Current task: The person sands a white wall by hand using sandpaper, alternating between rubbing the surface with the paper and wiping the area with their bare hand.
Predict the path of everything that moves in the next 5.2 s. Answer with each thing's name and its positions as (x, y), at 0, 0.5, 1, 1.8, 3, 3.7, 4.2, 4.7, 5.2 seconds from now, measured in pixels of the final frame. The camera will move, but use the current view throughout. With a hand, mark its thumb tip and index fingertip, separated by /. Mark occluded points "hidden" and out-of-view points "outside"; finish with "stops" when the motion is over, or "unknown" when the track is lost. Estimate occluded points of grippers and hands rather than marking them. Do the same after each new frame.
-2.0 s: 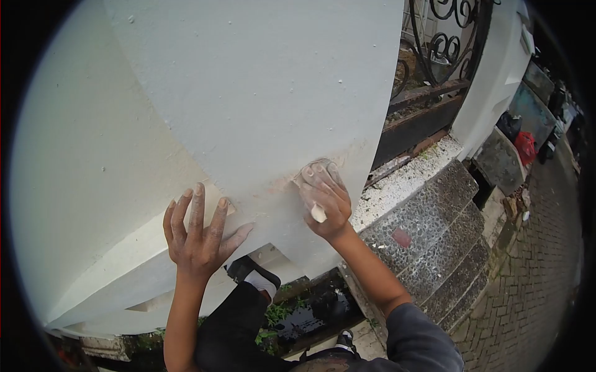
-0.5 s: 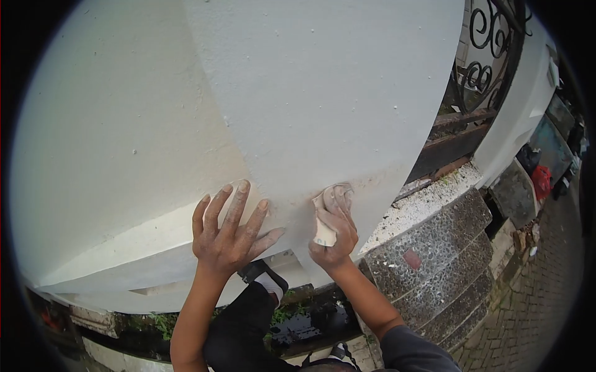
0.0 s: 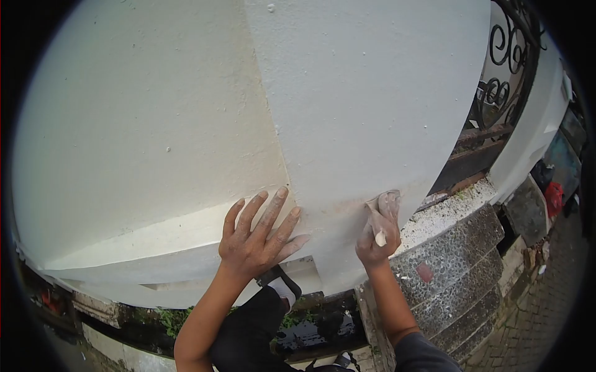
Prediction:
folded piece of sandpaper: (381, 219) (337, 227) (390, 212) (383, 209) (367, 225) (413, 205) (392, 218) (416, 204) (430, 190)
left hand: (305, 238)/(298, 210) (304, 236)/(290, 209) (309, 236)/(288, 205) (310, 232)/(289, 202) (307, 233)/(296, 208) (311, 238)/(324, 221) unknown
right hand: (365, 220)/(370, 213) (328, 229)/(329, 221) (374, 213)/(379, 208) (373, 213)/(376, 206) (357, 230)/(366, 220) (403, 204)/(410, 200) (387, 216)/(393, 212) (405, 202)/(412, 198) (417, 194)/(420, 189)

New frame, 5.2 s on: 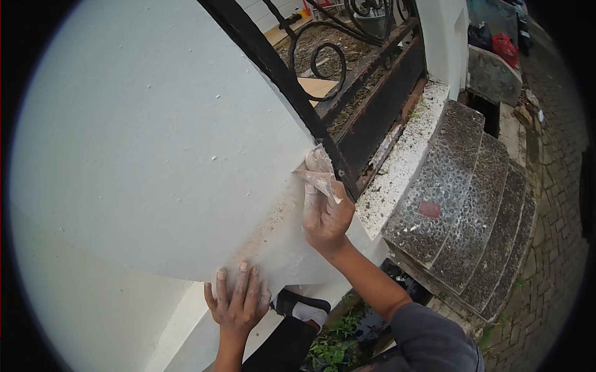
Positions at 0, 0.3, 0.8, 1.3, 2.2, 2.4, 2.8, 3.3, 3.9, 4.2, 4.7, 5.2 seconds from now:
folded piece of sandpaper: (319, 177) (316, 186) (297, 221) (293, 232) (287, 234) (308, 182) (315, 212) (319, 183) (316, 189) (310, 199) (320, 182) (308, 209)
left hand: (258, 286)/(253, 270) (259, 286)/(253, 271) (259, 288)/(254, 272) (259, 286)/(255, 270) (259, 256)/(259, 230) (259, 258)/(260, 232) (259, 257)/(261, 233) (267, 258)/(262, 236) stops
right hand: (306, 191)/(305, 185) (302, 201)/(302, 194) (295, 226)/(291, 222) (292, 227)/(290, 219) (284, 242)/(284, 235) (298, 208)/(301, 199) (309, 212)/(312, 209) (315, 191)/(316, 186) (308, 201)/(310, 193) (303, 209)/(305, 203) (308, 194)/(312, 185) (303, 218)/(304, 211)

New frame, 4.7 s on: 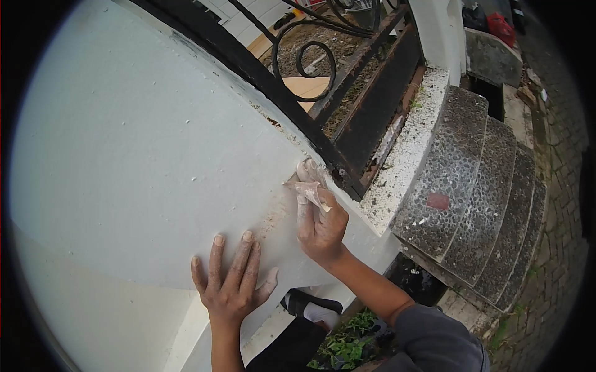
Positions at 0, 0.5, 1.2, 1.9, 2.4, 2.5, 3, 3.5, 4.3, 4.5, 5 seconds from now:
folded piece of sandpaper: (308, 188) (299, 216) (278, 238) (261, 263) (250, 291) (257, 289) (274, 270) (251, 297) (276, 265) (257, 292) (270, 274)
left hand: (268, 266)/(256, 246) (264, 266)/(254, 246) (243, 294)/(246, 266) (227, 298)/(214, 279) (213, 321)/(193, 294) (208, 322)/(190, 295) (202, 318)/(194, 287) (207, 318)/(199, 291) (200, 326)/(194, 292) (201, 327)/(196, 293) (200, 331)/(194, 293)
right hand: (297, 201)/(299, 192) (295, 224)/(294, 219) (272, 245)/(271, 239) (268, 257)/(264, 252) (253, 292)/(240, 290) (262, 288)/(252, 288) (278, 272)/(273, 269) (259, 294)/(255, 293) (278, 264)/(278, 264) (267, 284)/(261, 283) (275, 275)/(269, 272)

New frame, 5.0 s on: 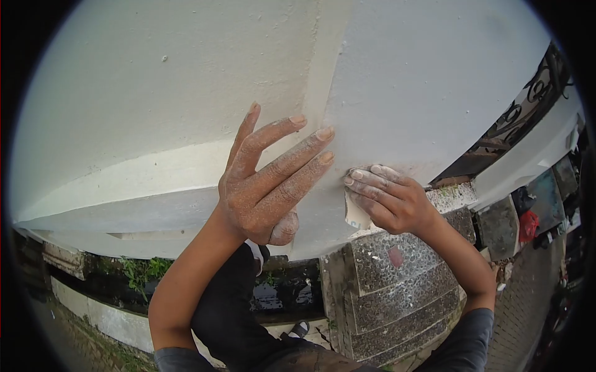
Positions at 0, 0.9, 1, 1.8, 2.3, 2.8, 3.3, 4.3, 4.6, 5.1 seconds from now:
folded piece of sandpaper: (359, 202) (347, 203) (350, 203) (295, 212) (364, 201) (311, 210) (374, 201) (375, 197) (368, 193) (341, 199)
left hand: (303, 208)/(321, 152) (292, 195)/(324, 158) (288, 193)/(322, 157) (287, 194)/(321, 160) (289, 199)/(323, 165) (292, 206)/(317, 160) (292, 194)/(320, 164) (296, 192)/(328, 157) (295, 195)/(326, 155) (303, 199)/(329, 156)
right hand: (362, 206)/(362, 201) (355, 208)/(355, 201) (355, 209)/(356, 202) (311, 217)/(310, 209) (360, 206)/(359, 200) (335, 210)/(332, 205) (365, 202)/(364, 197) (370, 203)/(371, 196) (367, 198)/(367, 192) (341, 201)/(339, 194)

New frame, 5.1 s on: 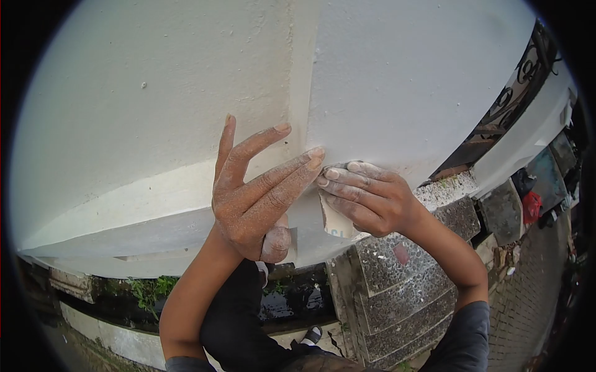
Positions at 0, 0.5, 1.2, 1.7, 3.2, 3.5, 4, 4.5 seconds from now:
folded piece of sandpaper: (336, 207) (358, 205) (376, 202) (332, 217) (317, 221) (296, 226) (351, 212) (297, 223)
left hand: (293, 216)/(317, 168) (297, 223)/(316, 167) (300, 219)/(318, 168) (306, 225)/(318, 167) (293, 212)/(319, 164) (289, 209)/(323, 167) (305, 210)/(323, 167) (288, 210)/(322, 167)
right hand: (337, 209)/(334, 202) (355, 202)/(352, 196) (373, 203)/(375, 200) (340, 216)/(337, 210) (324, 217)/(323, 213) (312, 219)/(309, 215) (350, 211)/(350, 205) (316, 222)/(308, 213)

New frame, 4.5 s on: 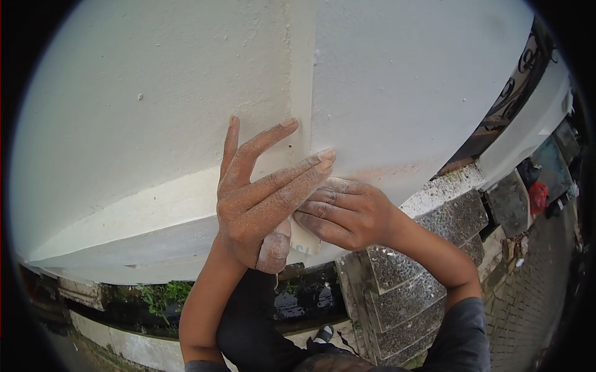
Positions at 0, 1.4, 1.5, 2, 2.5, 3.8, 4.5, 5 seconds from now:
folded piece of sandpaper: (304, 228) (321, 223) (366, 207) (320, 220) (365, 204) (355, 300) (367, 299) (390, 317)
left hand: (295, 218)/(327, 172) (259, 237)/(313, 177) (262, 239)/(313, 177) (264, 235)/(315, 176) (264, 229)/(299, 177) (274, 220)/(289, 190) (330, 194)/(368, 158) (381, 212)/(419, 196)
right hand: (324, 225)/(316, 217) (327, 219)/(320, 214) (364, 209)/(356, 203) (328, 219)/(323, 211) (362, 206)/(358, 199) (357, 300)/(355, 298) (369, 298)/(368, 296) (395, 314)/(393, 313)

